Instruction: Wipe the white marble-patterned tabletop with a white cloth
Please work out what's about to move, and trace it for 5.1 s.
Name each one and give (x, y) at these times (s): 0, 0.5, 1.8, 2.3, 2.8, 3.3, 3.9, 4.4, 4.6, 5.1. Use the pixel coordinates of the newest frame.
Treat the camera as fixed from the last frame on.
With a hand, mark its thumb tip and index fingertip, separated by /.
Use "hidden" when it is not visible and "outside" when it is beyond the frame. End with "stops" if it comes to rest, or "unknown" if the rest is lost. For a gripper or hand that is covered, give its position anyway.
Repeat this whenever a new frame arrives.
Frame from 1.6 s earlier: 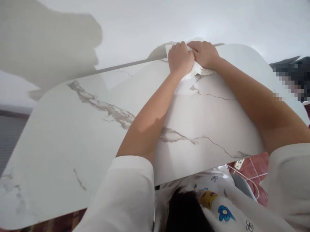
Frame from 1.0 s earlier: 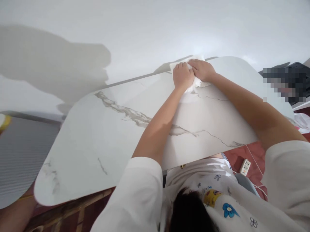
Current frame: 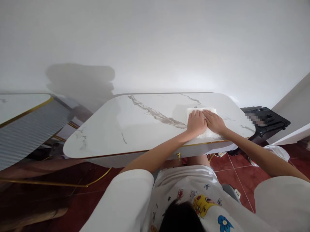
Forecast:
white cloth: (203, 123) (213, 120) (200, 97) (204, 103) (211, 114) (220, 126) (221, 113) (207, 101) (205, 99) (213, 99)
left hand: (203, 118)/(203, 115) (216, 115)/(214, 112) (201, 93)/(201, 93) (205, 99)/(204, 98) (211, 109)/(210, 107) (223, 122)/(219, 117) (223, 109)/(220, 107) (209, 96)/(208, 95) (208, 94)/(206, 93) (216, 95)/(213, 94)
right hand: (205, 117)/(199, 112) (217, 115)/(211, 110) (203, 93)/(200, 92) (207, 99)/(203, 96) (213, 109)/(209, 105) (224, 121)/(217, 115) (223, 109)/(219, 105) (211, 96)/(207, 94) (209, 95)/(205, 92) (216, 95)/(213, 93)

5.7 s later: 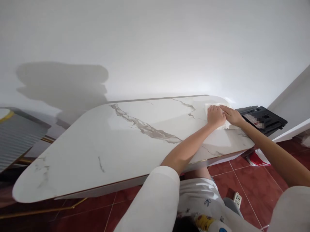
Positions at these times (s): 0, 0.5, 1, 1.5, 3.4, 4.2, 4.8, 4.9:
white cloth: (218, 116) (231, 133) (237, 126) (226, 109) (183, 107) (128, 112) (108, 114) (103, 115)
left hand: (222, 112)/(218, 109) (234, 128)/(229, 122) (240, 121)/(235, 117) (228, 104)/(225, 103) (181, 104)/(181, 103) (125, 104)/(130, 100) (98, 106)/(107, 103) (95, 108)/(105, 104)
right hand: (223, 112)/(217, 107) (233, 127)/(227, 119) (239, 120)/(234, 114) (229, 104)/(225, 100) (183, 101)/(178, 95) (128, 105)/(133, 103) (102, 107)/(107, 100) (98, 109)/(105, 102)

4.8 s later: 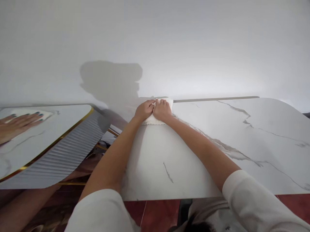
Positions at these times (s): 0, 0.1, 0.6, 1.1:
white cloth: (158, 112) (155, 114) (137, 142) (138, 169)
left hand: (152, 105)/(157, 101) (150, 107)/(155, 103) (132, 132)/(139, 126) (132, 159)/(138, 147)
right hand: (155, 106)/(158, 99) (153, 108)/(157, 101) (133, 138)/(138, 125) (133, 167)/(139, 148)

